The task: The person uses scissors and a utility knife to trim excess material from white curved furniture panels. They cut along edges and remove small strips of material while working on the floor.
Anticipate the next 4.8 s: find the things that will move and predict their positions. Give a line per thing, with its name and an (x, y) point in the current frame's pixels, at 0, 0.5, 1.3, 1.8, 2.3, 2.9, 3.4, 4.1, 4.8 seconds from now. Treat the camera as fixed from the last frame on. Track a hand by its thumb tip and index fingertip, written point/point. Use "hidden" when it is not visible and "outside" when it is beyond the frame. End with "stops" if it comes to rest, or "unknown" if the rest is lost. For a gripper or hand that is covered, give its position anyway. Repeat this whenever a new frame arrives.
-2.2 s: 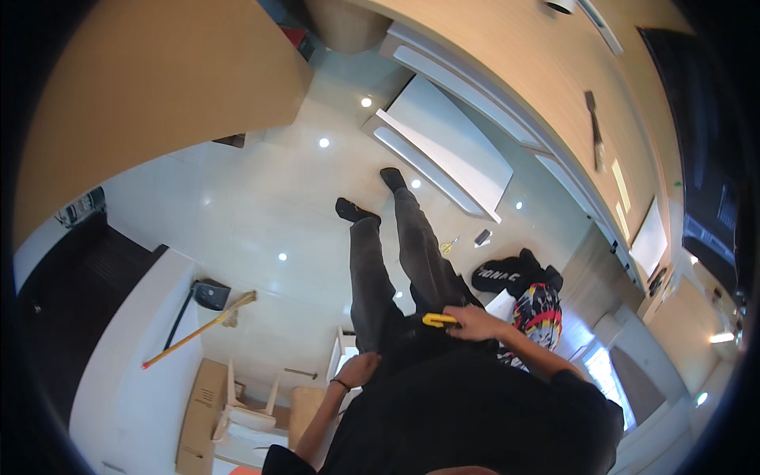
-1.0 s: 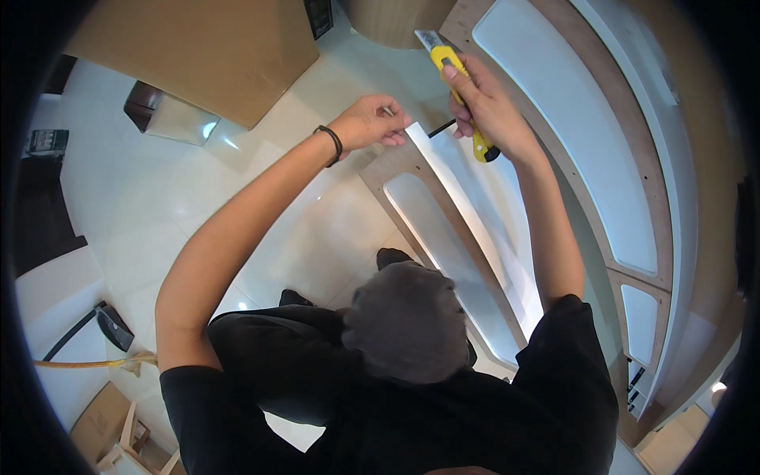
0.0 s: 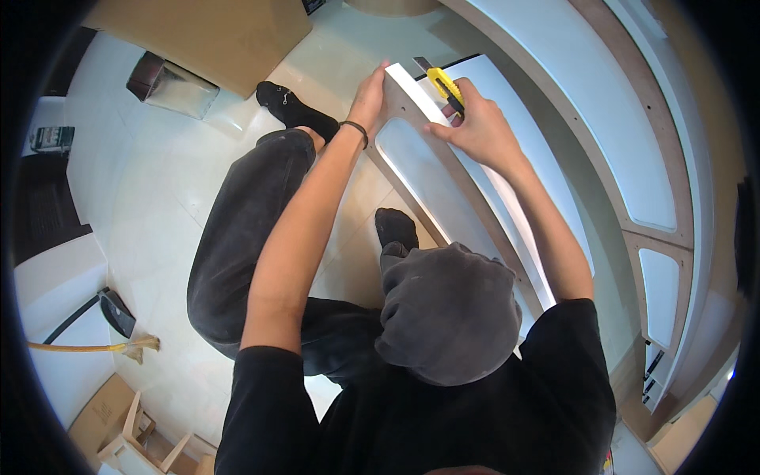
yellow utility knife: (449, 93) (433, 114) (428, 99) (353, 61) (341, 79) (343, 75) (436, 26) (447, 40) (428, 112)
left hand: (382, 63)/(396, 72) (363, 97)/(379, 98) (333, 120)/(327, 118) (314, 106)/(314, 98) (312, 105)/(311, 93) (322, 165)/(321, 156) (317, 84)/(312, 82) (296, 69)/(296, 65) (347, 116)/(346, 115)
right hand: (425, 128)/(449, 96) (421, 161)/(437, 114) (416, 109)/(425, 102) (339, 87)/(354, 76) (330, 113)/(339, 89) (334, 108)/(340, 89) (409, 21)/(419, 22) (422, 31)/(430, 36) (409, 102)/(411, 104)

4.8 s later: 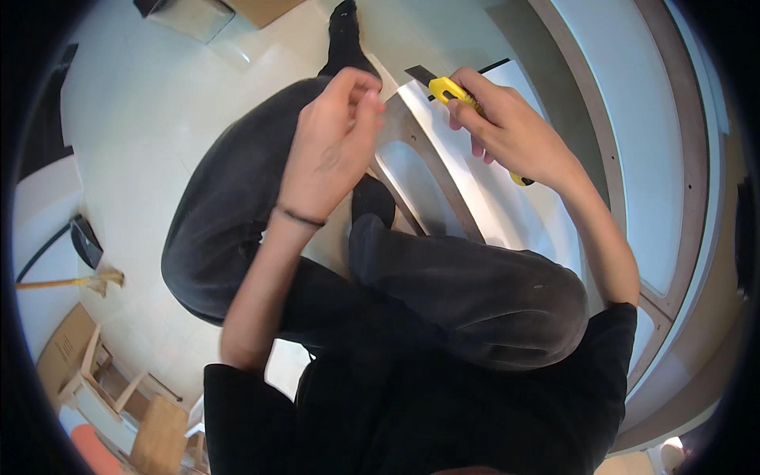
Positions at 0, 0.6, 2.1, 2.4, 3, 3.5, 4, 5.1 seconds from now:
yellow utility knife: (469, 114) (458, 121) (473, 158) (476, 161) (473, 168) (482, 163) (485, 161) (469, 144)
left hand: (379, 90)/(376, 87) (391, 88)/(401, 87) (420, 123)/(417, 124) (421, 123)/(420, 120) (459, 176)/(445, 136) (436, 146)/(432, 143) (437, 139)/(440, 141) (468, 143)/(452, 113)
right hand: (454, 98)/(452, 98) (434, 108)/(440, 104) (472, 185)/(454, 147) (486, 197)/(451, 137) (480, 193)/(461, 165) (476, 176)/(487, 190) (487, 173)/(486, 184) (496, 174)/(464, 138)

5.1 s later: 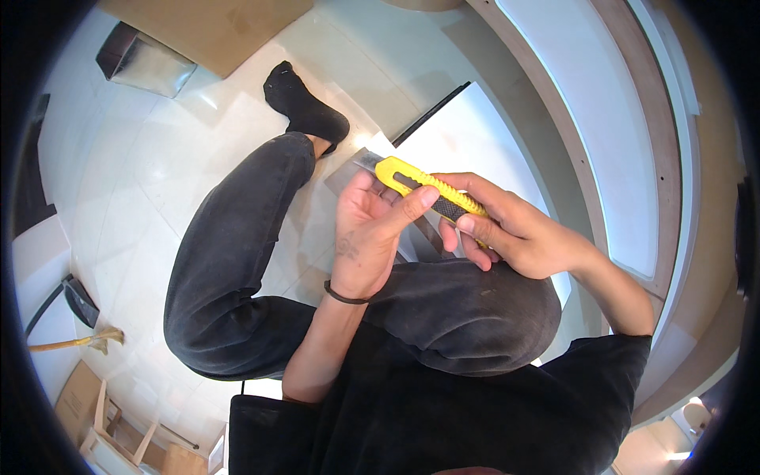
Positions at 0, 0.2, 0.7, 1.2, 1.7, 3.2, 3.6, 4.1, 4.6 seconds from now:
yellow utility knife: (431, 194) (436, 195) (443, 189) (435, 188) (438, 187) (436, 188) (432, 186) (481, 170) (442, 153)
left hand: (429, 195)/(411, 165) (433, 197)/(411, 165) (443, 197)/(418, 164) (420, 186)/(408, 165) (423, 189)/(407, 160) (407, 187)/(402, 160) (434, 201)/(405, 162) (376, 180)/(368, 154) (378, 151)/(379, 123)
right hand: (460, 221)/(426, 186) (458, 222)/(431, 187) (464, 221)/(436, 184) (457, 217)/(433, 187) (456, 215)/(435, 188) (451, 215)/(446, 194) (452, 216)/(436, 185) (473, 174)/(479, 164) (421, 148)/(422, 138)

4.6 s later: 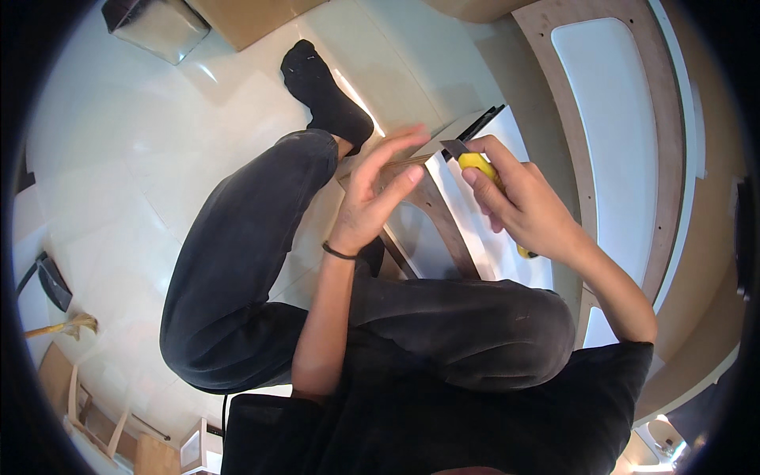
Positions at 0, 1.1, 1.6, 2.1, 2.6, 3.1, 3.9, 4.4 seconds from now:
yellow utility knife: (490, 185) (474, 215) (472, 216) (470, 217) (469, 215) (464, 210) (454, 201) (450, 205)
left hand: (424, 171)/(426, 139) (430, 222)/(438, 178) (432, 222)/(444, 183) (436, 218)/(447, 183) (436, 220)/(446, 182) (428, 241)/(446, 183) (429, 188)/(426, 192) (428, 197)/(425, 197)
right hand: (473, 177)/(470, 165) (460, 223)/(460, 212) (463, 226)/(462, 209) (465, 227)/(460, 211) (465, 230)/(462, 212) (462, 223)/(457, 197) (451, 218)/(447, 197) (450, 218)/(447, 201)

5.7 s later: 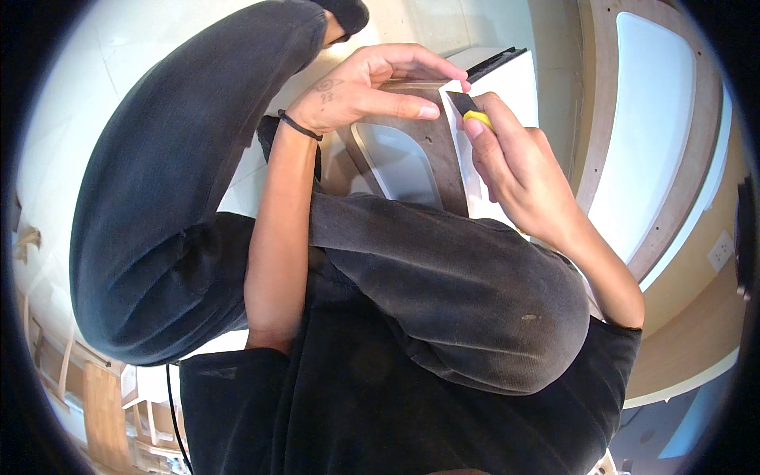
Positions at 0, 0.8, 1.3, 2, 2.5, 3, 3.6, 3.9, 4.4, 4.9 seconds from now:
yellow utility knife: (481, 126) (482, 127) (484, 125) (493, 121) (476, 123) (466, 106) (490, 120) (481, 126) stops
left hand: (433, 116)/(461, 81) (427, 128)/(458, 88) (432, 127)/(462, 90) (433, 125)/(468, 83) (418, 131)/(452, 92) (425, 114)/(449, 43) (423, 108)/(427, 88) (416, 113)/(426, 101) (425, 119)/(423, 111) (436, 122)/(432, 115)
right hand: (471, 122)/(464, 113) (470, 129)/(478, 126) (471, 128)/(478, 122) (470, 119)/(466, 107) (454, 123)/(440, 101) (460, 115)/(470, 104) (478, 109)/(481, 121) (468, 119)/(470, 133) (465, 122)/(466, 119) (474, 133)/(483, 124)

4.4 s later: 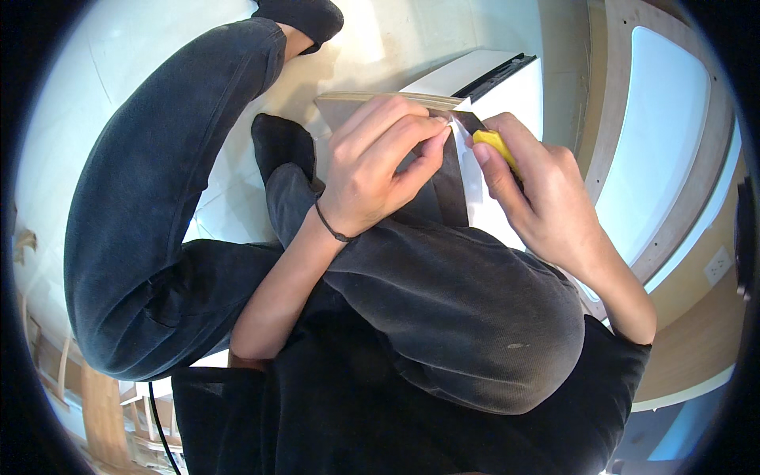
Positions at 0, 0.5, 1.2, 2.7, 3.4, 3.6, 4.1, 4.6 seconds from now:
yellow utility knife: (498, 151) (494, 150) (484, 142) (479, 156) (469, 150) (480, 159) (466, 152) (500, 164)
left hand: (435, 137)/(434, 131) (447, 142)/(444, 136) (447, 144)/(438, 142) (436, 142)/(422, 138) (431, 155)/(413, 153) (431, 155)/(413, 153) (421, 160)/(408, 156) (435, 146)/(422, 130)
right hand: (480, 150)/(481, 143) (487, 160)/(497, 150) (475, 153)/(487, 140) (472, 164)/(485, 153) (463, 165)/(473, 149) (473, 170)/(482, 155) (462, 168)/(471, 147) (486, 172)/(494, 162)

